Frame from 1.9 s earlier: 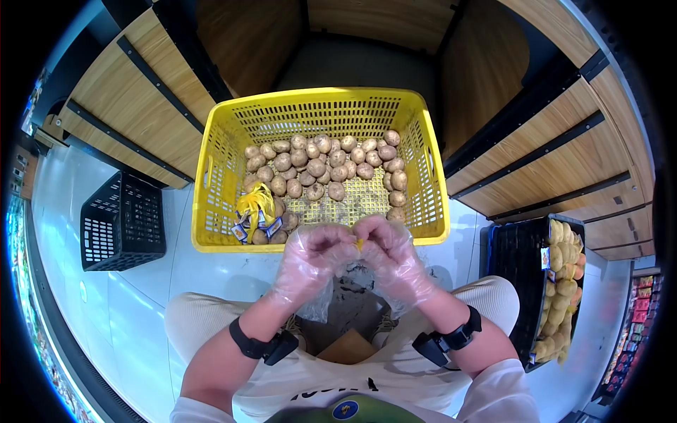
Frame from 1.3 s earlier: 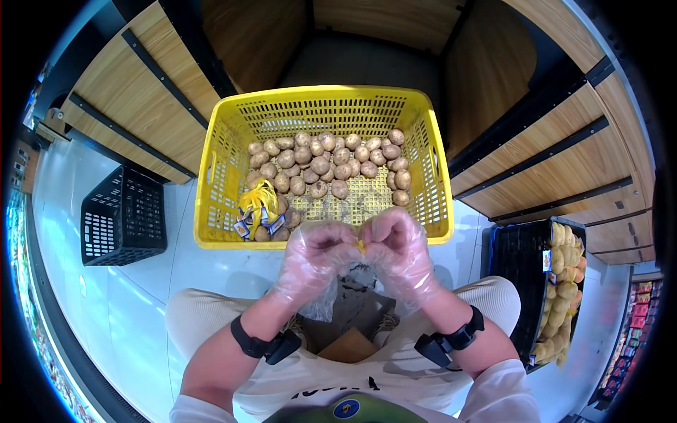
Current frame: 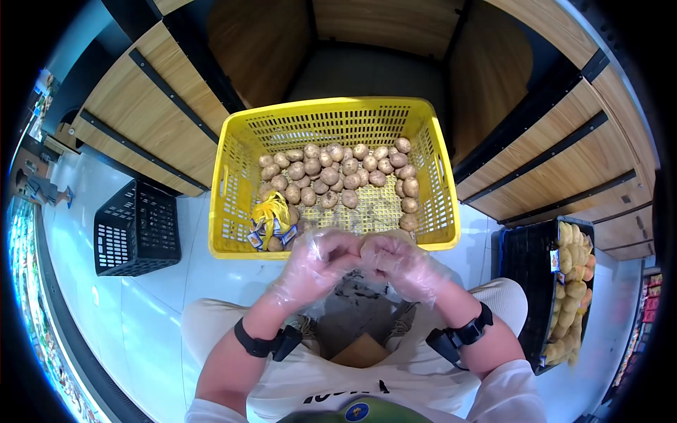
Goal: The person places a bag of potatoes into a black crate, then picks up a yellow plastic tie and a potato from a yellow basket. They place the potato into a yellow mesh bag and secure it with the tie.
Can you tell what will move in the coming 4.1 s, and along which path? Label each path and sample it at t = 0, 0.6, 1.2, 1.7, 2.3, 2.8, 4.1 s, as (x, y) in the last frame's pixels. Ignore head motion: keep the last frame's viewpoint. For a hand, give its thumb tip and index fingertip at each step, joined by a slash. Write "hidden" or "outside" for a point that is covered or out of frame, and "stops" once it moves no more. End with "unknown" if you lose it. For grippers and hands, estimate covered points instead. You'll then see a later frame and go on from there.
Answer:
left hand: (357, 258)/(352, 250) (346, 249)/(340, 249) (343, 235)/(334, 249) (358, 245)/(356, 250) (338, 250)/(331, 255) (325, 227)/(316, 226) (341, 252)/(334, 248)
right hand: (363, 251)/(367, 264) (369, 249)/(377, 264) (371, 236)/(367, 251) (356, 257)/(352, 268) (387, 227)/(389, 226) (366, 245)/(374, 229) (381, 232)/(380, 214)

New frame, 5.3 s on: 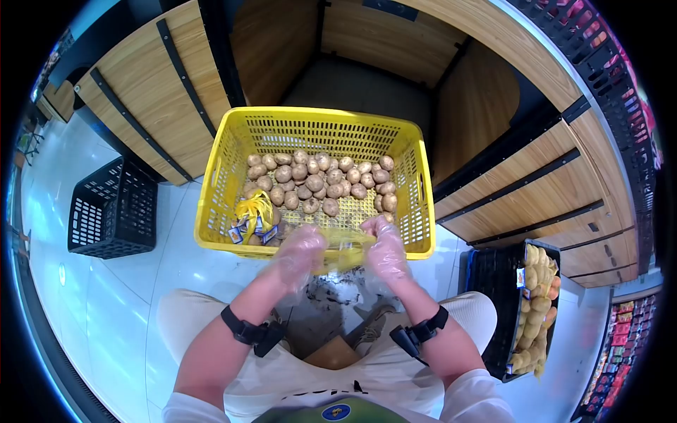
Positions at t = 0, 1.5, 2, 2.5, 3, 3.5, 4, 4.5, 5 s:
yellow mesh bag with label: (343, 247) (347, 257) (345, 261) (344, 262) (358, 270) (320, 205) (263, 163) (270, 157) (268, 161)
left hand: (320, 242)/(322, 237) (344, 237)/(351, 241) (335, 247)/(347, 254) (352, 253)/(357, 261) (359, 242)/(370, 258) (321, 188)/(338, 192) (255, 152)/(269, 152) stops
right hand: (366, 232)/(367, 225) (366, 234)/(350, 226) (367, 235)/(337, 223) (345, 229)/(328, 229) (333, 249)/(324, 244) (309, 202)/(309, 199) (294, 239)/(292, 231) (321, 224)/(316, 217) (350, 207)/(347, 199)

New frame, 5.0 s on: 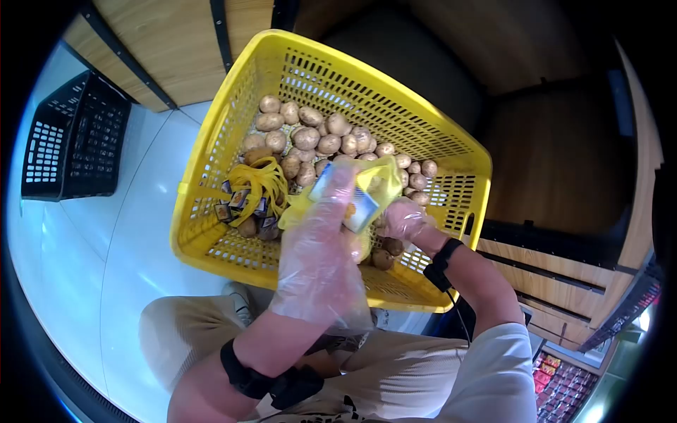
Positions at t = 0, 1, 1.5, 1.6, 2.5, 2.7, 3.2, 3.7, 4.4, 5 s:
yellow mesh bag with label: (349, 197) (396, 253) (417, 325) (410, 328) (409, 357) (414, 348) (437, 373) (429, 375) (413, 358) (410, 354)
large oval potato: hidden (468, 252) (479, 324) (472, 330) (450, 332) (456, 336) (462, 332) (457, 343) (473, 351) (476, 355)
left hand: (338, 178)/(346, 172) (412, 233)/(402, 219) (432, 330)/(431, 299) (423, 337)/(424, 294) (391, 388)/(429, 309) (391, 382)/(425, 308) (431, 410)/(450, 319) (449, 402)/(440, 316) (445, 351)/(446, 304) (425, 359)/(434, 315)
right hand: (386, 223)/(384, 210) (493, 247)/(477, 225) (490, 333)/(474, 303) (484, 338)/(465, 308) (468, 334)/(452, 303) (480, 336)/(458, 309) (485, 331)/(462, 306) (478, 340)/(460, 319) (492, 346)/(478, 333) (495, 358)/(485, 328)

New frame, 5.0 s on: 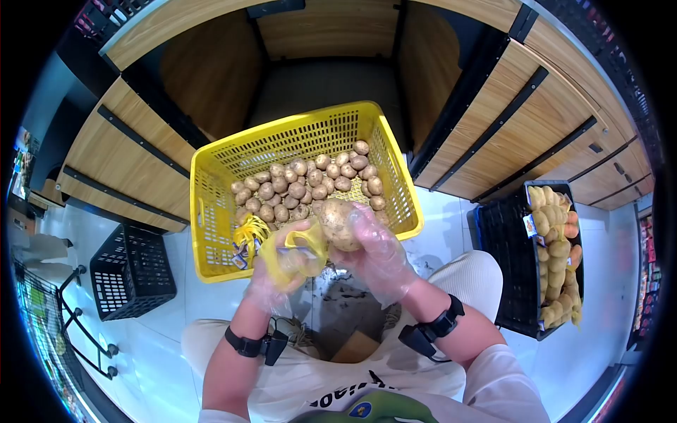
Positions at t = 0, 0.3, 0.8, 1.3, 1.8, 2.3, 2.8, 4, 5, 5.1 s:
yellow mesh bag with label: (295, 253) (296, 258) (300, 252) (292, 247) (302, 244) (311, 245) (316, 253) (324, 252) (339, 269) (341, 271)
large oval potato: (341, 224) (326, 232) (304, 240) (298, 238) (299, 239) (305, 237) (314, 250) (313, 250) (326, 263) (329, 266)
left hand: (304, 250)/(305, 220) (328, 259)/(325, 220) (327, 255)/(312, 219) (319, 242)/(305, 218) (309, 243)/(312, 223) (310, 245)/(317, 236) (315, 259)/(329, 228) (311, 243)/(320, 236) (317, 271)/(325, 234) (321, 272)/(330, 244)
right hand: (355, 215)/(340, 202) (331, 233)/(328, 211) (322, 246)/(324, 217) (318, 260)/(321, 245) (328, 235)/(335, 236) (320, 239)/(330, 241) (322, 251)/(315, 245) (336, 225)/(336, 210) (331, 283)/(335, 282) (335, 284)/(337, 280)

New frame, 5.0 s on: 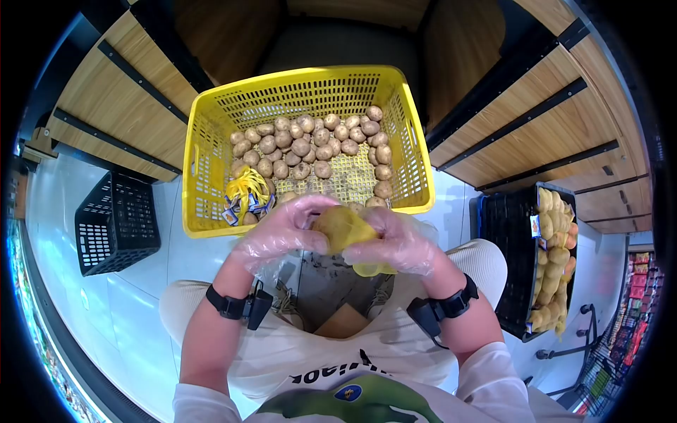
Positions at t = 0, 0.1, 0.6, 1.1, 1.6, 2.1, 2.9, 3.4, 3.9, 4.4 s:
yellow mesh bag with label: (351, 237) (352, 239) (360, 224) (367, 229) (367, 228) (349, 218) (344, 213) (340, 211) (344, 224) (331, 235)
large oval potato: (337, 228) (340, 232) (343, 222) (349, 232) (358, 227) (346, 213) (339, 208) (338, 207) (342, 224) (325, 235)
left hand: (327, 237)/(336, 196) (329, 238)/(340, 207) (348, 257)/(349, 186) (338, 255)/(348, 225) (323, 266)/(329, 252) (303, 256)/(307, 243) (307, 237)/(309, 220) (325, 237)/(311, 221) (329, 238)/(314, 230) (298, 213)/(299, 209)
right hand: (343, 252)/(345, 251) (347, 253)/(348, 249) (384, 194)/(389, 213) (395, 185)/(399, 203) (383, 193)/(374, 198) (364, 193)/(356, 200) (339, 218)/(332, 198) (337, 226)/(329, 200) (349, 235)/(338, 211) (341, 212)/(333, 217)

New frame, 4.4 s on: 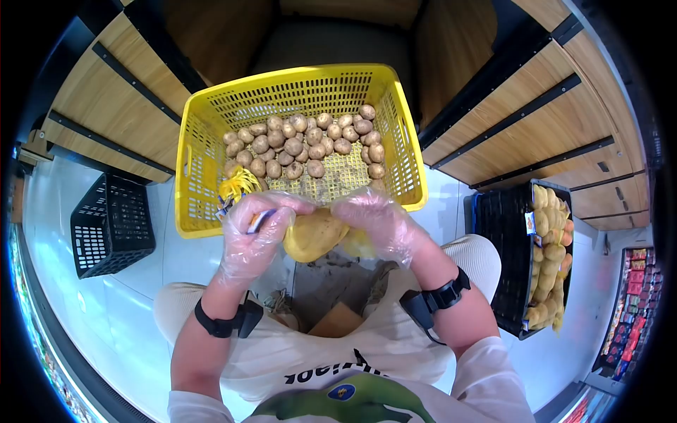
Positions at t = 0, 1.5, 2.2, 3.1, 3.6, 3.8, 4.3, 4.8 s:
yellow mesh bag with label: (320, 234) (317, 226) (313, 223) (331, 227) (302, 199) (307, 198) (316, 197) (329, 206)
large oval potato: (315, 234) (316, 224) (313, 223) (326, 221) (300, 196) (307, 198) (315, 197) (329, 206)
left hand: (287, 211)/(288, 208) (304, 247)/(300, 180) (299, 237)/(306, 176) (293, 212)/(319, 194) (298, 210)/(312, 190) (294, 208)/(321, 200) (307, 208)/(332, 203) (328, 210)/(339, 220)
right hand: (331, 210)/(323, 215) (316, 233)/(316, 230) (325, 223)/(353, 230) (354, 211)/(347, 210) (322, 215)/(342, 235) (309, 227)/(326, 235) (316, 245)/(326, 244) (331, 255)/(335, 255)

